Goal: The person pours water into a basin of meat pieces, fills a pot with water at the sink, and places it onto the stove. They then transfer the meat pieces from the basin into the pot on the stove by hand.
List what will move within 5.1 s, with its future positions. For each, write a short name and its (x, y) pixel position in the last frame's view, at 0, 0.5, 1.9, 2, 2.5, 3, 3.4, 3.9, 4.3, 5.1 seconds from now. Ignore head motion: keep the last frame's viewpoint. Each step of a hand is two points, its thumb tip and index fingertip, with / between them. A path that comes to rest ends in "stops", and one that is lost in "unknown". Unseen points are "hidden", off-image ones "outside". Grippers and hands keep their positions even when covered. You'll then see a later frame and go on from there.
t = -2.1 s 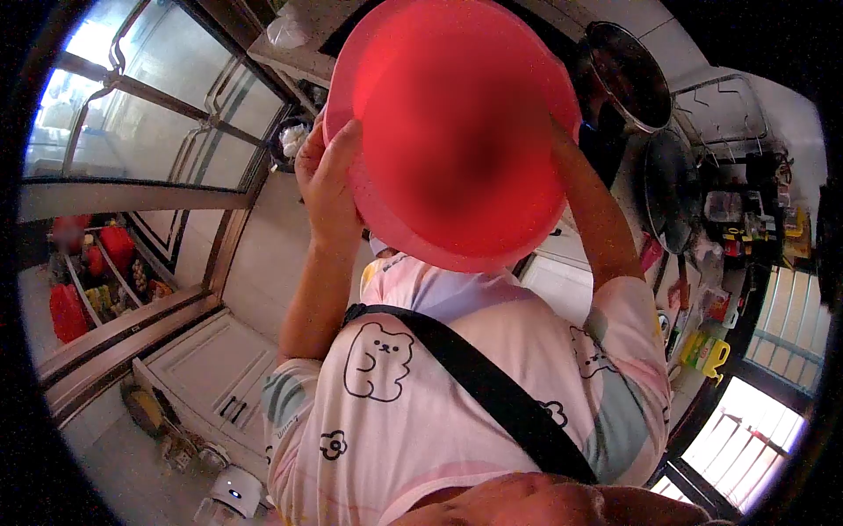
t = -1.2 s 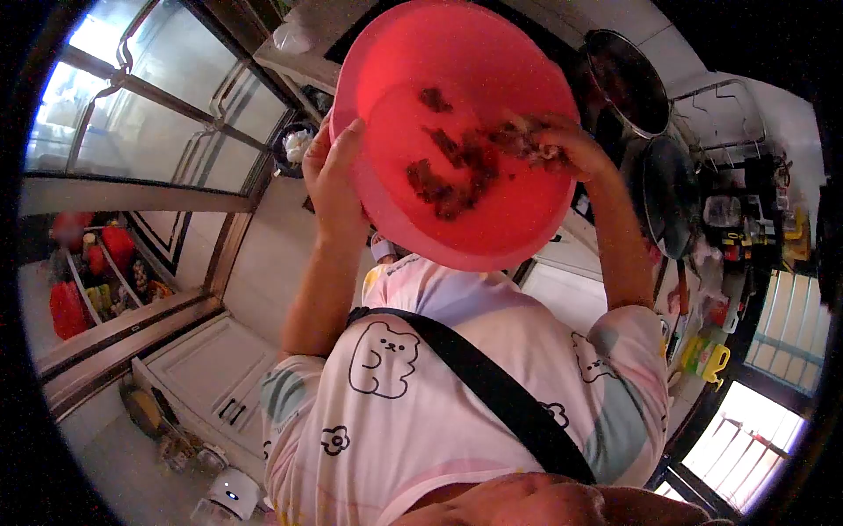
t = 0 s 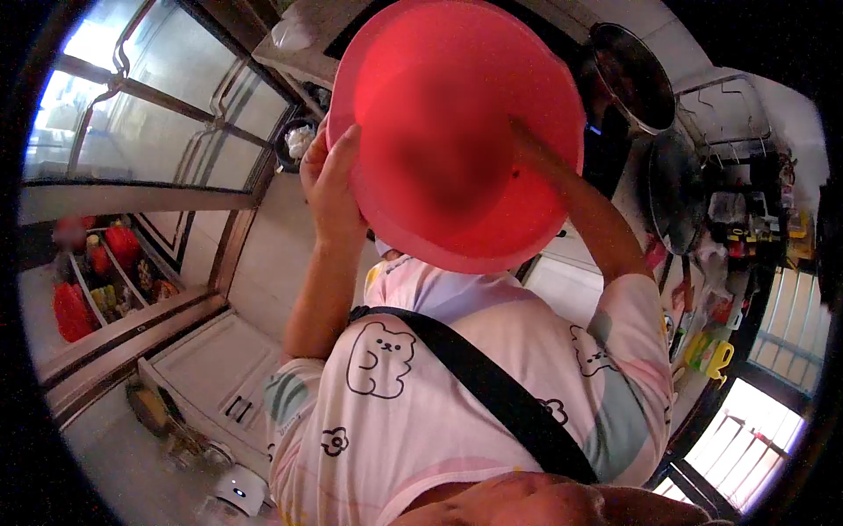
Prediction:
red plastic basin: (456, 134) (467, 127) (459, 141) (459, 141) (470, 142) (474, 142) (472, 144) (484, 135) (497, 133) (493, 131)
handful of meat pieces: (467, 191) (467, 191) (467, 191) (472, 187) (479, 190) (466, 182) (503, 164) (570, 135) (665, 81) (633, 82)
left hand: (351, 131)/(355, 107) (340, 130)/(348, 113) (351, 131)/(361, 112) (346, 132)/(355, 112) (359, 130)/(367, 108) (365, 136)/(375, 117) (359, 137)/(370, 115) (362, 137)/(373, 116) (363, 134)/(367, 120) (354, 133)/(358, 117)
right hand: (462, 143)/(468, 130) (517, 102)/(518, 91) (478, 167)/(474, 147) (469, 180)/(465, 156) (476, 191)/(471, 163) (448, 210)/(443, 173) (478, 200)/(457, 184) (578, 151)/(558, 128) (658, 71)/(654, 61) (642, 97)/(639, 71)

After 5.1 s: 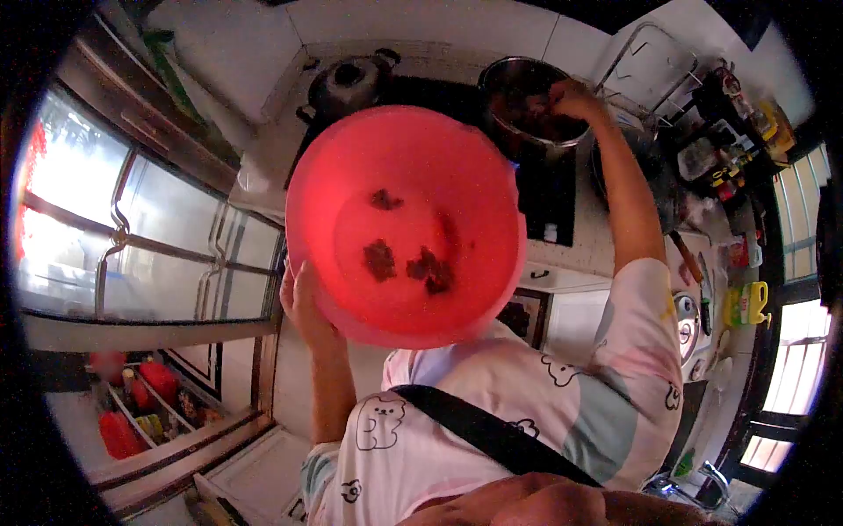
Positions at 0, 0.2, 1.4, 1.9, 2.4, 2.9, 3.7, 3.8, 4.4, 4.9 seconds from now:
red plastic basin: (406, 226) (402, 228) (385, 245) (394, 242) (406, 228) (414, 225) (374, 241) (372, 241) (396, 221) (402, 217)
handful of meat pieces: (415, 263) (416, 264) (422, 273) (417, 287) (422, 240) (529, 78) hidden hidden hidden hidden
left hand: (301, 267)/(302, 254) (304, 264)/(307, 251) (309, 262)/(308, 243) (317, 261)/(316, 238) (310, 257)/(313, 241) (312, 260)/(313, 244) (292, 264)/(294, 247) (294, 263)/(295, 246) (304, 256)/(304, 235) (295, 278)/(296, 253)
right hand: (555, 113)/(543, 90) (548, 80)/(544, 62) (429, 267)/(425, 256) (424, 292)/(411, 286) (429, 252)/(411, 247) (518, 85)/(514, 65) (427, 238)/(425, 233) (417, 243)/(415, 238) (425, 245)/(420, 239) (485, 168)/(475, 158)

